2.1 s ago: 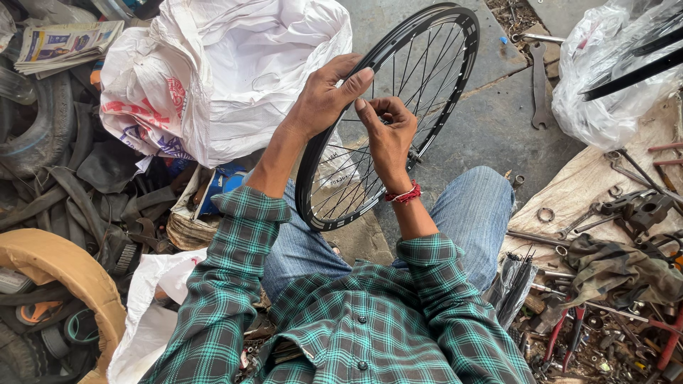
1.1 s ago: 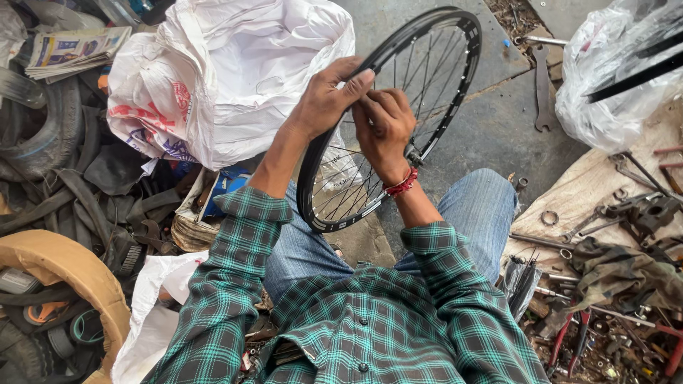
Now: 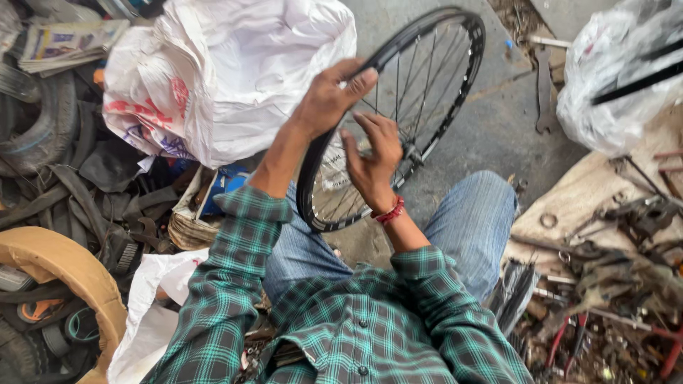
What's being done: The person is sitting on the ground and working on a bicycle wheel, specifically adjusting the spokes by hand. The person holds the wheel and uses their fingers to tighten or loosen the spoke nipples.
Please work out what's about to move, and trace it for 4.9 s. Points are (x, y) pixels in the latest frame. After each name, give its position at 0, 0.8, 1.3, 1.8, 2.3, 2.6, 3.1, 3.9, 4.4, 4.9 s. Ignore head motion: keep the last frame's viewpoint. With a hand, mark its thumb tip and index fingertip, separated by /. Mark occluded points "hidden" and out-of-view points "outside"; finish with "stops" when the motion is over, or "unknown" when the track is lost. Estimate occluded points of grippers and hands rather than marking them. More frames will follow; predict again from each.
left hand: (373, 76)/(374, 70) (371, 73)/(379, 68) (373, 72)/(379, 71) (375, 74)/(383, 70) (375, 72)/(381, 68) (373, 71)/(382, 63) (379, 73)/(386, 64) (378, 73)/(387, 63) (374, 71)/(383, 58) (374, 70)/(382, 59)
right hand: (346, 126)/(358, 111) (350, 122)/(346, 120) (346, 125)/(351, 116) (343, 129)/(354, 119) (334, 143)/(339, 139) (333, 147)/(336, 136) (335, 149)/(340, 138) (340, 151)/(348, 142) (327, 161)/(330, 155) (327, 161)/(329, 154)

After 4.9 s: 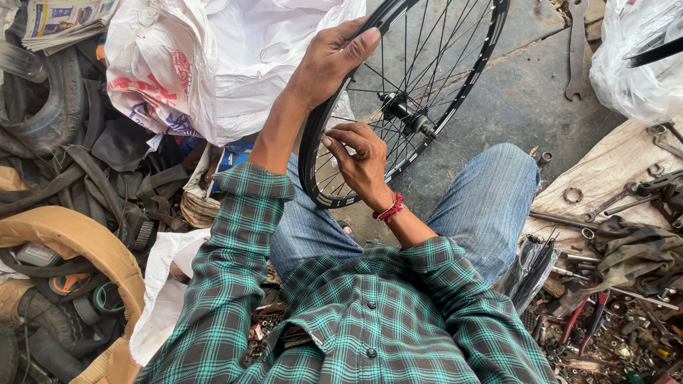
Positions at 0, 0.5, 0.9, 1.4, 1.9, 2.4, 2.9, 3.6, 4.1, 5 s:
left hand: (372, 38)/(382, 25) (370, 38)/(380, 24) (370, 38)/(381, 24) (373, 39)/(385, 28) (376, 37)/(390, 30) (378, 40)/(392, 29) (383, 39)/(393, 20) (394, 57)/(397, 39) (393, 60)/(387, 8) (388, 42)/(394, 8)
right hand: (325, 141)/(328, 134) (326, 140)/(327, 133) (324, 141)/(327, 134) (326, 144)/(325, 132) (325, 141)/(325, 132) (328, 144)/(332, 133) (325, 158)/(320, 154) (327, 165)/(326, 155) (358, 120)/(352, 119) (356, 96)/(358, 86)

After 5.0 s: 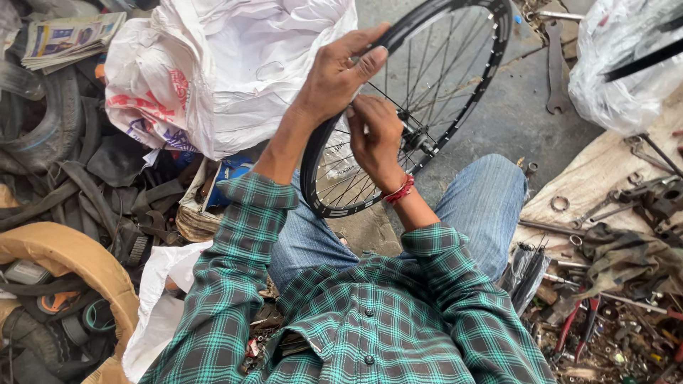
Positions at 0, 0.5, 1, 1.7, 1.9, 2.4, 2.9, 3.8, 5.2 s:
black spoked bicycle wheel: (406, 105) (403, 105) (400, 104) (403, 106) (401, 105) (399, 107) stops
left hand: (380, 57)/(385, 27) (379, 57)/(383, 25) (378, 58)/(383, 26) (386, 59)/(389, 28) (388, 60)/(390, 27) (389, 62)/(390, 26) (391, 77)/(388, 30) (384, 58)/(394, 19) (384, 61)/(392, 26)
right hand: (350, 108)/(352, 99) (348, 109)/(348, 110) (346, 110)/(347, 100) (335, 132)/(337, 127) (334, 132)/(338, 130) (327, 152)/(325, 148) (377, 83)/(385, 80) (354, 116)/(363, 105) (342, 120)/(348, 118)

